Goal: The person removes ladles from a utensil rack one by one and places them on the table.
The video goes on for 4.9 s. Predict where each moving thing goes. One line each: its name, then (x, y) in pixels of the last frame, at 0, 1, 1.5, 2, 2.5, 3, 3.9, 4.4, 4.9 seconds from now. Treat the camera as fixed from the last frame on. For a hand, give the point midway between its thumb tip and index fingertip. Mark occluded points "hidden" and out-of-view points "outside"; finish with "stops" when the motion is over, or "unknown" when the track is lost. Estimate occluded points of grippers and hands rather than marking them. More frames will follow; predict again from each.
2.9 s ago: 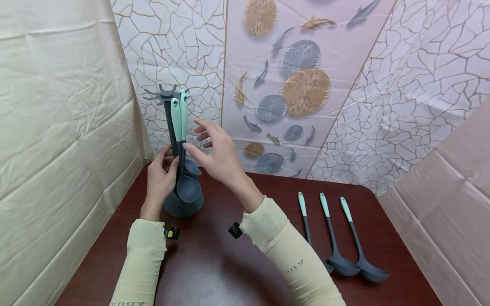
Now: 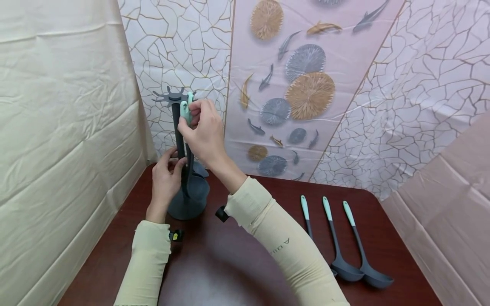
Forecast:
gray ladle with mint handle: (188, 155) (186, 157) (187, 159) (189, 160) (188, 163) (185, 167) (192, 178) (199, 179) (206, 181)
right hand: (191, 115) (192, 115) (194, 116) (194, 120) (192, 124) (189, 129) (195, 139) (199, 140) (203, 141)

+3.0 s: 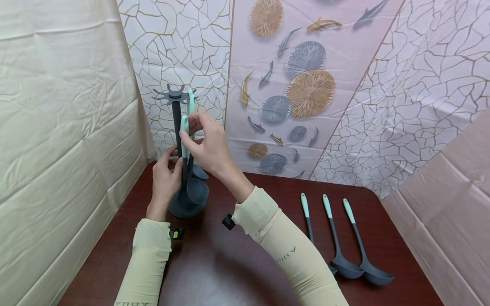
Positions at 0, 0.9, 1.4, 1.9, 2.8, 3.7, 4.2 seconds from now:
gray ladle with mint handle: (185, 166) (192, 176) (200, 178) (206, 179) (219, 181) (237, 179) (241, 179)
right hand: (189, 127) (195, 137) (198, 138) (203, 139) (218, 141) (237, 139) (243, 139)

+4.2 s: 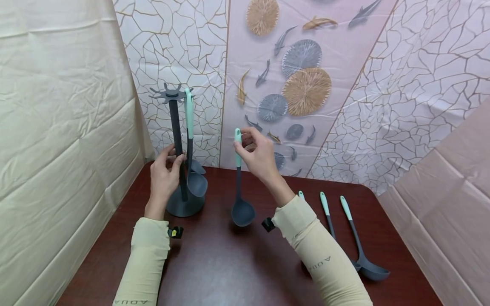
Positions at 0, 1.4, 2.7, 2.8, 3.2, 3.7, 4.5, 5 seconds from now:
gray ladle with mint handle: (239, 178) (256, 181) (272, 195) (273, 196) (276, 201) (278, 205) (281, 212) (283, 214)
right hand: (240, 137) (258, 141) (276, 152) (277, 153) (280, 157) (282, 162) (286, 169) (287, 173)

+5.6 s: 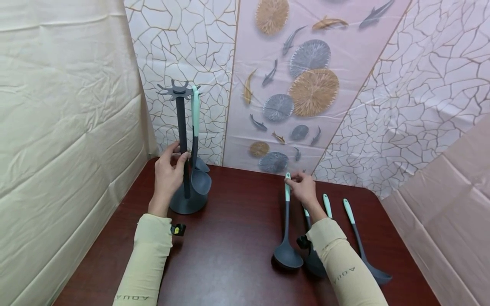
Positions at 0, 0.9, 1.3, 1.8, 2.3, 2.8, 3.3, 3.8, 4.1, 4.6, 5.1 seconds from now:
gray ladle with mint handle: (287, 218) (288, 223) (288, 226) (287, 228) stops
right hand: (291, 178) (292, 184) (290, 186) (289, 191) stops

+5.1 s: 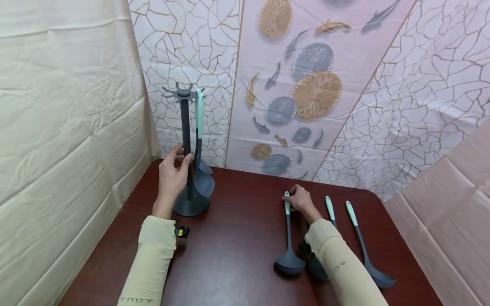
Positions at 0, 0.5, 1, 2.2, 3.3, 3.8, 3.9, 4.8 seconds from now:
right hand: (291, 195) (290, 192) (287, 185) (279, 178) (259, 164) (246, 157) (243, 156) (229, 144)

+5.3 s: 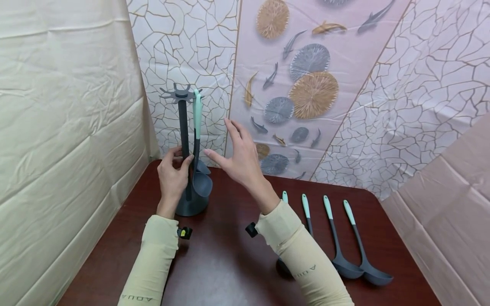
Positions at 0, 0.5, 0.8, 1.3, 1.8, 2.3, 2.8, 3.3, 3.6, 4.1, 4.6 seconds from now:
gray ladle with mint handle: (197, 145) (197, 145) (197, 145) (197, 145) (197, 146) (198, 146) (202, 148) (206, 148) (209, 148) (211, 146) (217, 147)
right hand: (221, 134) (216, 128) (212, 124) (206, 118) (202, 117) (203, 119) (205, 118) (210, 117) (212, 116) (216, 115) (223, 116)

